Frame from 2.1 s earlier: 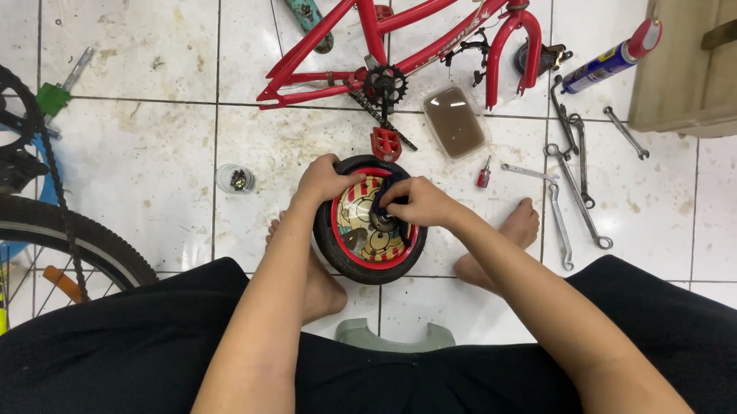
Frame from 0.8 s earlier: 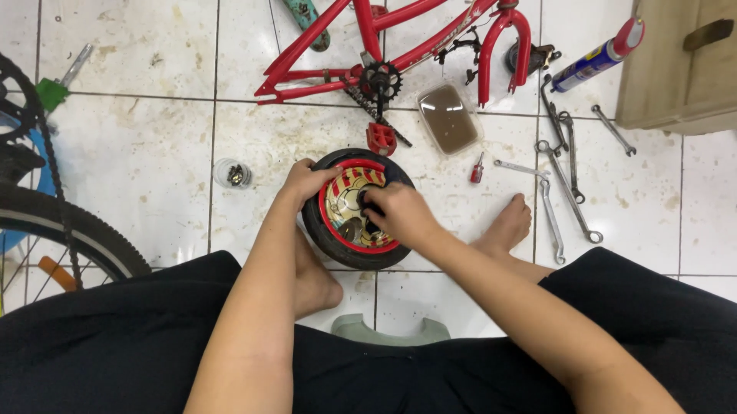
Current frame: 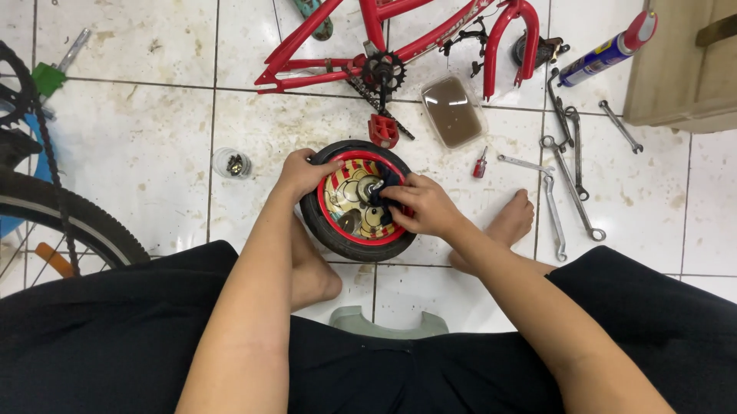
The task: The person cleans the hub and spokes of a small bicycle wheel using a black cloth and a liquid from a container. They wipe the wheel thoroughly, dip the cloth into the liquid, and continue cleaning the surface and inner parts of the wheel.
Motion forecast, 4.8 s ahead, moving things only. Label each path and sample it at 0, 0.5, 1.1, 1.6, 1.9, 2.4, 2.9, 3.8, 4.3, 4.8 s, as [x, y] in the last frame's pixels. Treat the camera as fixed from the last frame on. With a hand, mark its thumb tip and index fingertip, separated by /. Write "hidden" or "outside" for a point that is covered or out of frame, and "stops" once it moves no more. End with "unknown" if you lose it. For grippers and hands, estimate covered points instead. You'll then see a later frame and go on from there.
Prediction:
black cloth: [386, 192] [372, 177] [374, 178] [371, 180] [368, 178] [375, 183] [377, 185] [375, 193] [378, 191] [405, 183]
left hand: [344, 166]/[325, 166] [346, 166]/[326, 171] [358, 165]/[336, 170] [352, 170]/[331, 169] [345, 169]/[325, 170] [354, 170]/[331, 167] [359, 169]/[337, 162] stops
right hand: [394, 205]/[384, 193] [385, 173]/[366, 167] [375, 196]/[395, 205] [381, 191]/[379, 186] [375, 190]/[372, 177] [386, 196]/[384, 183] [389, 202]/[384, 192] [388, 208]/[385, 203] [388, 204]/[384, 198] [408, 182]/[404, 172]

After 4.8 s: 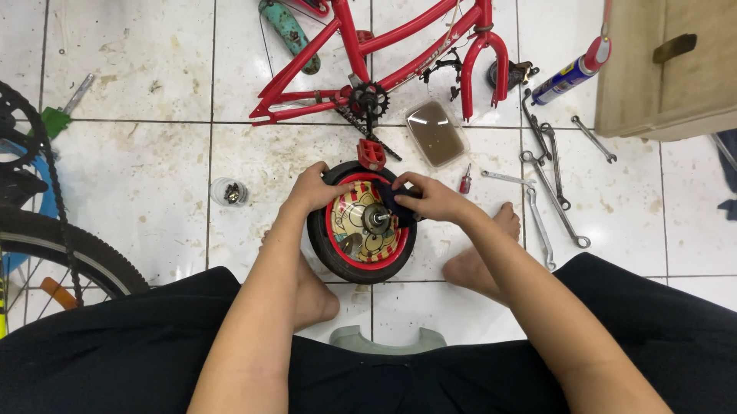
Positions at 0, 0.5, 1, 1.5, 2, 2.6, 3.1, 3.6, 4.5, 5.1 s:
black cloth: [397, 201] [385, 214] [407, 196] [383, 211] [386, 217] [384, 211] [388, 227] [371, 221] [396, 229] [367, 224]
left hand: [353, 187]/[331, 180] [351, 182]/[332, 177] [344, 185]/[324, 181] [340, 179]/[319, 179] [346, 186]/[328, 180] [344, 186]/[325, 180] [343, 186]/[324, 180] [341, 186]/[320, 180] [351, 190]/[332, 180] [360, 199]/[348, 179]
right hand: [400, 200]/[396, 191] [394, 215]/[383, 205] [410, 181]/[406, 183] [388, 223]/[381, 214] [399, 223]/[383, 217] [395, 232]/[380, 224] [388, 234]/[376, 227] [379, 220]/[367, 207] [405, 229]/[385, 226] [383, 232]/[365, 234]

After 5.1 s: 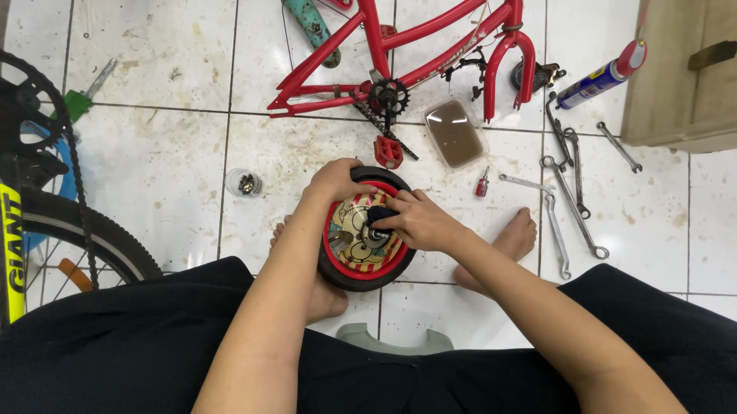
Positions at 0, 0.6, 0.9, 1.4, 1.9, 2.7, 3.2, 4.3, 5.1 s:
small bicycle wheel with red rim: [366, 228] [365, 228] [363, 225] [362, 218] [364, 220] [367, 222] [362, 225] [370, 199] [370, 199]
black cloth: [380, 217] [390, 224] [393, 241] [368, 232] [387, 245] [379, 214] [386, 220] [377, 215] [413, 196]
left hand: [373, 192]/[362, 172] [360, 185]/[341, 170] [357, 183]/[334, 166] [352, 178]/[328, 166] [361, 180]/[332, 160] [371, 185]/[348, 154] [371, 189]/[352, 157] [360, 163]/[329, 146] [361, 163]/[330, 144]
right hand: [396, 226]/[377, 227] [404, 235]/[381, 221] [400, 244]/[383, 232] [373, 240]/[367, 209] [396, 246]/[372, 232] [399, 225]/[371, 220] [403, 233]/[378, 223] [376, 235]/[371, 201] [417, 197]/[403, 177]

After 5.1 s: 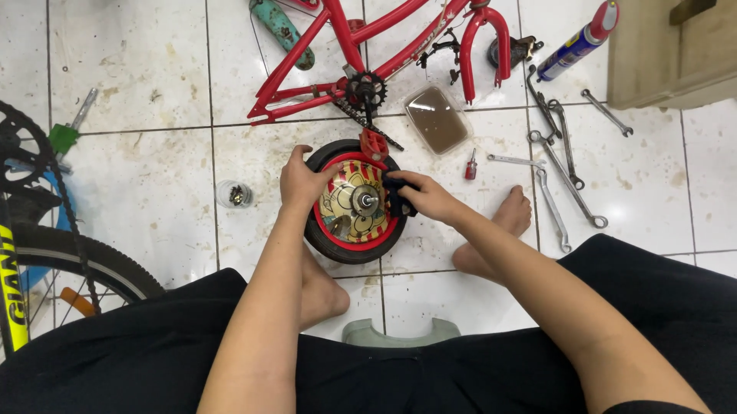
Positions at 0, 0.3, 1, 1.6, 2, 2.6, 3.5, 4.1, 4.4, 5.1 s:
black cloth: [397, 194] [363, 191] [382, 195] [379, 220] [362, 216] [384, 214] [378, 183] [381, 223] [363, 224] [368, 230]
right hand: [401, 195]/[386, 176] [386, 199]/[358, 202] [393, 209]/[367, 193] [376, 229]/[368, 214] [366, 238]/[356, 203] [400, 231]/[374, 215] [392, 199]/[369, 193] [380, 231]/[366, 219] [372, 245]/[352, 214] [378, 250]/[359, 215]

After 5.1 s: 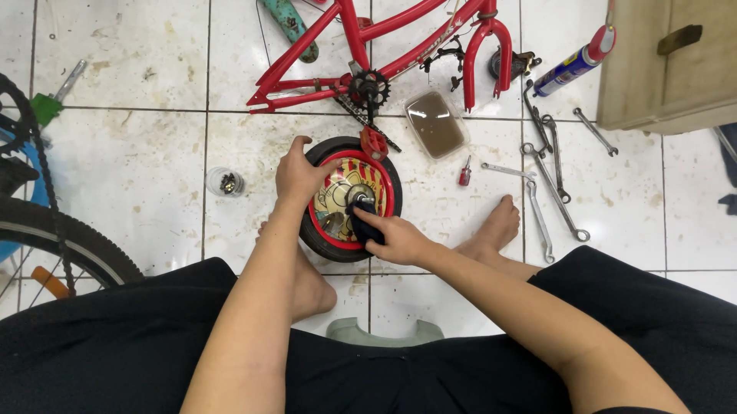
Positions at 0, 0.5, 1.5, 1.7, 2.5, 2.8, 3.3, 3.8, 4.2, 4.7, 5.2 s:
black cloth: [365, 225] [380, 198] [356, 182] [356, 183] [363, 224] [346, 252] [345, 181] [368, 184] [373, 218] [352, 220] [368, 185]
right hand: [374, 245]/[357, 209] [388, 215]/[368, 192] [369, 193]/[352, 188] [365, 194]/[357, 188] [368, 212]/[372, 216] [340, 240]/[342, 243] [357, 195]/[345, 184] [376, 195]/[367, 187] [375, 211]/[380, 203] [348, 226]/[344, 208] [378, 198]/[367, 184]

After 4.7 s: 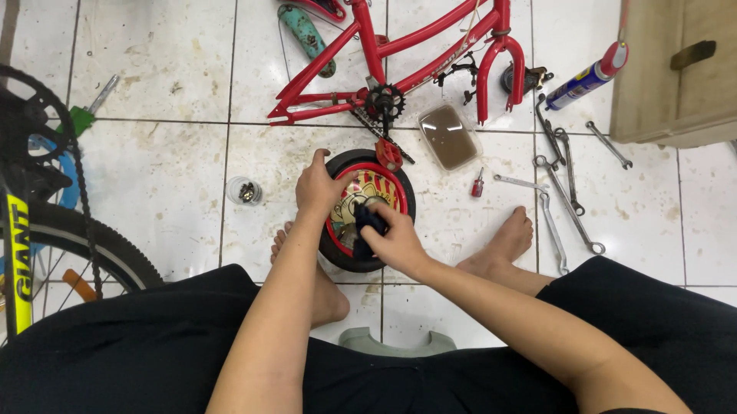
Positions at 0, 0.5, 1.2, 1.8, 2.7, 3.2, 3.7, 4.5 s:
black cloth: [367, 227] [383, 193] [389, 212] [382, 233] [386, 220] [380, 234] [399, 214] [382, 200]
right hand: [363, 232]/[360, 215] [393, 206]/[382, 192] [392, 225]/[385, 211] [387, 246]/[377, 231] [397, 235]/[380, 223] [388, 245]/[374, 231] [403, 225]/[394, 209] [396, 218]/[374, 208]

